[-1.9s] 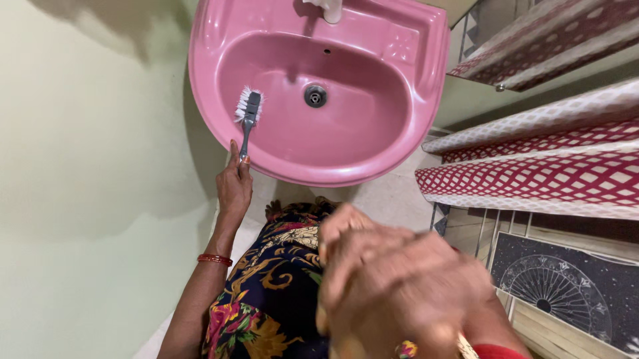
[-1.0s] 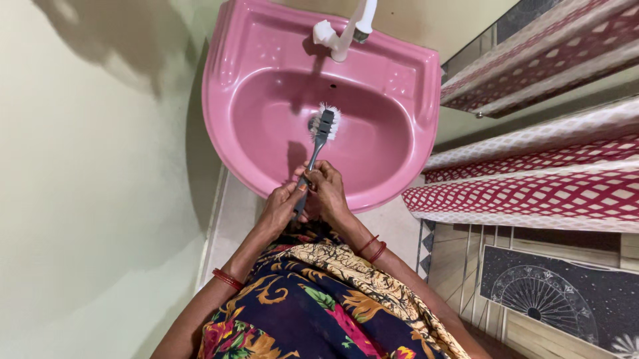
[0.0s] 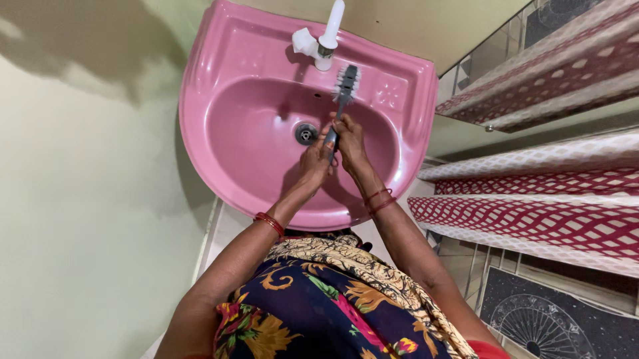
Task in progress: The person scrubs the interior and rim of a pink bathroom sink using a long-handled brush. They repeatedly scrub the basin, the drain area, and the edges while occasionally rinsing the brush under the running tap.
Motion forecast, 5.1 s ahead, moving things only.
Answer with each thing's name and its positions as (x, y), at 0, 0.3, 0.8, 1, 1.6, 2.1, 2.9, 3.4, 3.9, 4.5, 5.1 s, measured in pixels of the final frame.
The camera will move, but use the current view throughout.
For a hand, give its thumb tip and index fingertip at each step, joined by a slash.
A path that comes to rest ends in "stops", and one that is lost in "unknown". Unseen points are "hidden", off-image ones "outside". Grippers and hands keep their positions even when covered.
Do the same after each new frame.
grey long-handled scrub brush with white bristles: (339, 111) (364, 131) (324, 117) (297, 109) (270, 105) (317, 111) (271, 70) (257, 66) (251, 71) (242, 84) (241, 117)
left hand: (329, 142)/(336, 146) (340, 158)/(343, 150) (298, 152)/(306, 154) (242, 144)/(247, 142) (233, 144)/(230, 137) (233, 143)/(228, 137) (231, 145)/(228, 140) (234, 148)/(229, 143) (233, 148)/(230, 146) (239, 151)/(219, 133) (236, 153)/(199, 124)
right hand: (337, 123)/(331, 117) (355, 137)/(350, 130) (319, 127)/(312, 120) (299, 121)/(292, 124) (273, 117)/(268, 117) (312, 121)/(306, 124) (273, 76)/(271, 89) (259, 82)/(257, 72) (253, 76)/(253, 77) (249, 88)/(243, 97) (245, 128)/(243, 131)

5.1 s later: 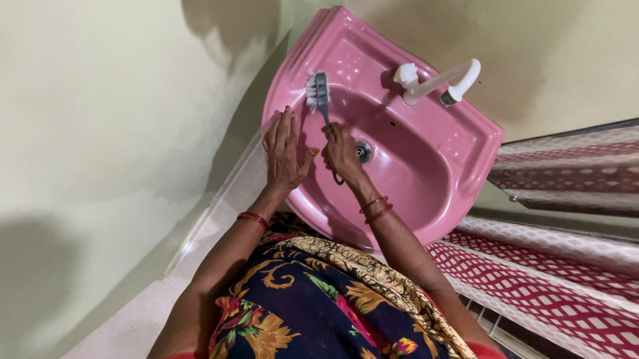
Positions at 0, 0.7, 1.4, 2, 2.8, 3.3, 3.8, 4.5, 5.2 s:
grey long-handled scrub brush with white bristles: (326, 120) (357, 113) (372, 118) (408, 140) (442, 175) (449, 178) (455, 178) (448, 189) (459, 169)
left hand: (316, 149)/(293, 113) (316, 147)/(298, 115) (318, 145)/(302, 117) (324, 144)/(310, 118) (322, 142)/(311, 120) (334, 148)/(330, 131) (310, 294)/(343, 277) (288, 319)/(345, 294) (346, 167)/(339, 158)
right hand: (327, 130)/(322, 132) (358, 132)/(356, 135) (373, 133)/(370, 136) (405, 153)/(403, 152) (438, 184)/(439, 180) (447, 187)/(443, 191) (453, 185)/(447, 189) (444, 195)/(440, 198) (458, 174)/(450, 180)

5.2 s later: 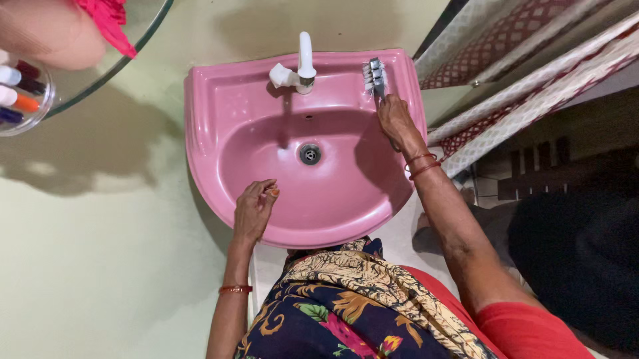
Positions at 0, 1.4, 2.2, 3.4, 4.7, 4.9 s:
grey long-handled scrub brush with white bristles: (381, 97) (354, 115) (323, 122) (310, 129) (256, 138) (284, 138)
left hand: (279, 188)/(276, 182) (279, 191)/(268, 185) stops
right hand: (383, 102)/(384, 111) (355, 120)/(358, 130) (330, 136)/(333, 137) (322, 141)/(322, 144) (267, 150)/(269, 148) (294, 155)/(293, 150)

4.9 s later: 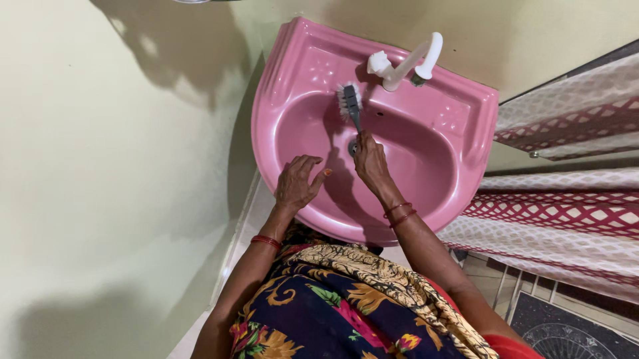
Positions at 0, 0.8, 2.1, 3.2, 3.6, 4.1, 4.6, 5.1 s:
grey long-handled scrub brush with white bristles: (357, 126) (428, 157) (439, 146) (435, 155) (419, 152) (435, 139) (437, 146) (435, 152)
left hand: (327, 171)/(318, 161) (330, 170)/(320, 163) (332, 171)/(321, 164) (395, 182)/(391, 176) (402, 172)/(405, 178) (423, 151)/(425, 153) (428, 160)/(427, 166) (422, 172)/(424, 170)
right hand: (359, 145)/(359, 140) (425, 168)/(421, 165) (438, 153)/(437, 156) (434, 161)/(424, 161) (447, 177)/(481, 168) (435, 184)/(472, 177) stops

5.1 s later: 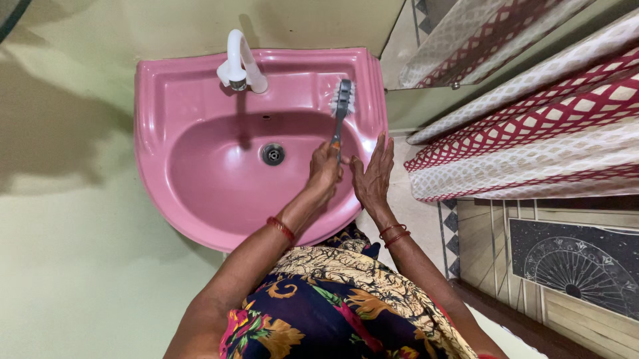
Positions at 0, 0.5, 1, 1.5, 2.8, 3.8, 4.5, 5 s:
grey long-handled scrub brush with white bristles: (338, 125) (342, 135) (342, 130) (313, 118) (250, 153) (192, 175) (236, 160) (224, 161)
left hand: (335, 149)/(339, 145) (340, 160)/(347, 160) (341, 153)/(351, 163) (316, 140)/(325, 152) (252, 172)/(264, 184) (198, 193)/(218, 200) (243, 187)/(254, 197) (230, 184)/(243, 197)

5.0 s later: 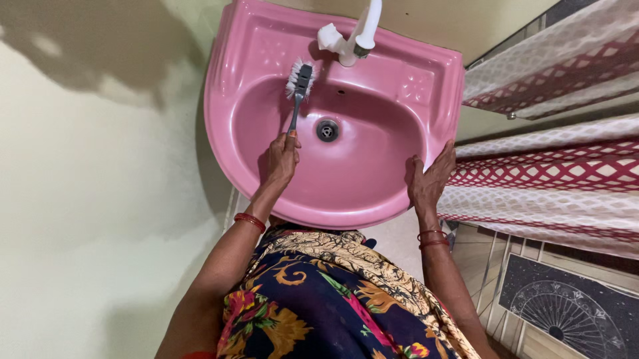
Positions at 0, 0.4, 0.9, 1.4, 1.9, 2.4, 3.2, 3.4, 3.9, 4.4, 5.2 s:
grey long-handled scrub brush with white bristles: (296, 110) (357, 121) (394, 131) (399, 124) (413, 123) (412, 124) (416, 156) (441, 160) (459, 131) (446, 173) (429, 173)
left hand: (292, 134)/(298, 152) (350, 138)/(347, 157) (379, 149)/(376, 165) (385, 143)/(381, 160) (397, 137)/(395, 153) (400, 136)/(397, 153) (414, 166)/(400, 171) (393, 166)/(384, 175) (344, 183)/(335, 167) stops
right hand: (416, 158)/(452, 141) (417, 159)/(453, 143) (422, 164)/(460, 149) (422, 164)/(461, 151) (423, 166)/(460, 152) (421, 167)/(459, 153) (399, 181)/(394, 178) (433, 188)/(424, 183) (456, 150)/(446, 156) (443, 196)/(432, 202) (427, 206)/(428, 196)

